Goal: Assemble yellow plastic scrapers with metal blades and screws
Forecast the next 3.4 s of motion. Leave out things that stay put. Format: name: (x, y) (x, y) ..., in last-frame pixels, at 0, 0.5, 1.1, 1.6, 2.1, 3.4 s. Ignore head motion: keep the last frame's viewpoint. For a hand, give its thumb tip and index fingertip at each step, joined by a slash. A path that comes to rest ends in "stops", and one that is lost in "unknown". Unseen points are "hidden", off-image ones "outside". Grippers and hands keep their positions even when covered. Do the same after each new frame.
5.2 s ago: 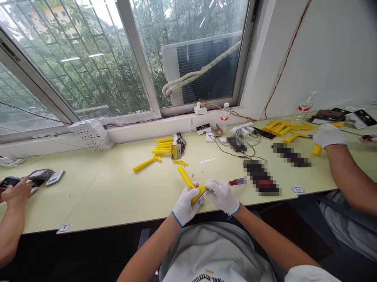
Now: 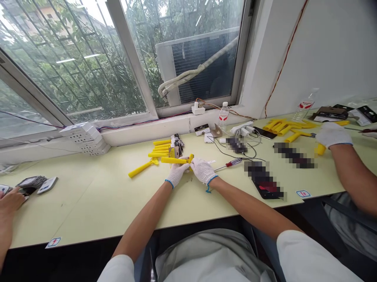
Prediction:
yellow plastic scraper: (178, 161) (174, 160) (167, 158) (162, 159) (164, 158) (190, 180)
left hand: (191, 164)/(189, 158) (190, 165)/(187, 155) (181, 161)/(180, 154) (177, 159)/(175, 154) (178, 162)/(178, 157) (191, 171)/(194, 170)

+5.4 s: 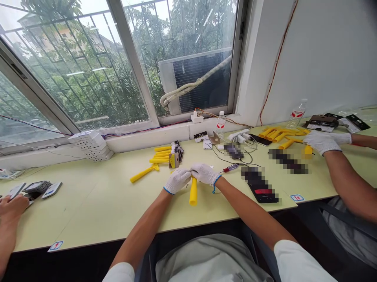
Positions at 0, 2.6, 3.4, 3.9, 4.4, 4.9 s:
yellow plastic scraper: (194, 188) (186, 154) (188, 168) stops
left hand: (190, 176)/(192, 176) (176, 161)/(175, 162) (187, 171)/(191, 170) stops

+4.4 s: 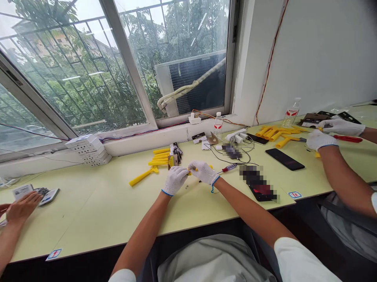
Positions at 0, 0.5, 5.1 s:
yellow plastic scraper: (189, 170) (189, 170) (181, 166)
left hand: (187, 173)/(190, 173) (188, 173)/(190, 172) (178, 168)/(179, 166)

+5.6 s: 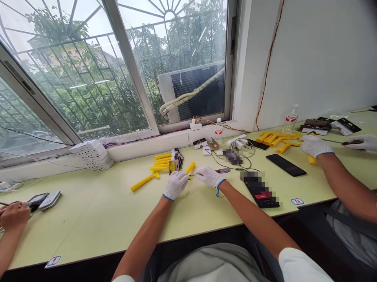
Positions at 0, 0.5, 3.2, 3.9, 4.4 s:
red-handled screwdriver: (213, 172) (212, 173) (210, 174) (203, 178) (200, 179)
left hand: (187, 179)/(190, 179) (188, 179)/(191, 181) (183, 173)/(180, 172) (179, 172)/(176, 168) (177, 171)/(175, 174)
right hand: (196, 173)/(198, 178) (194, 177)/(193, 178) (199, 168)/(200, 167) (196, 172)/(196, 173) (190, 177)/(190, 177)

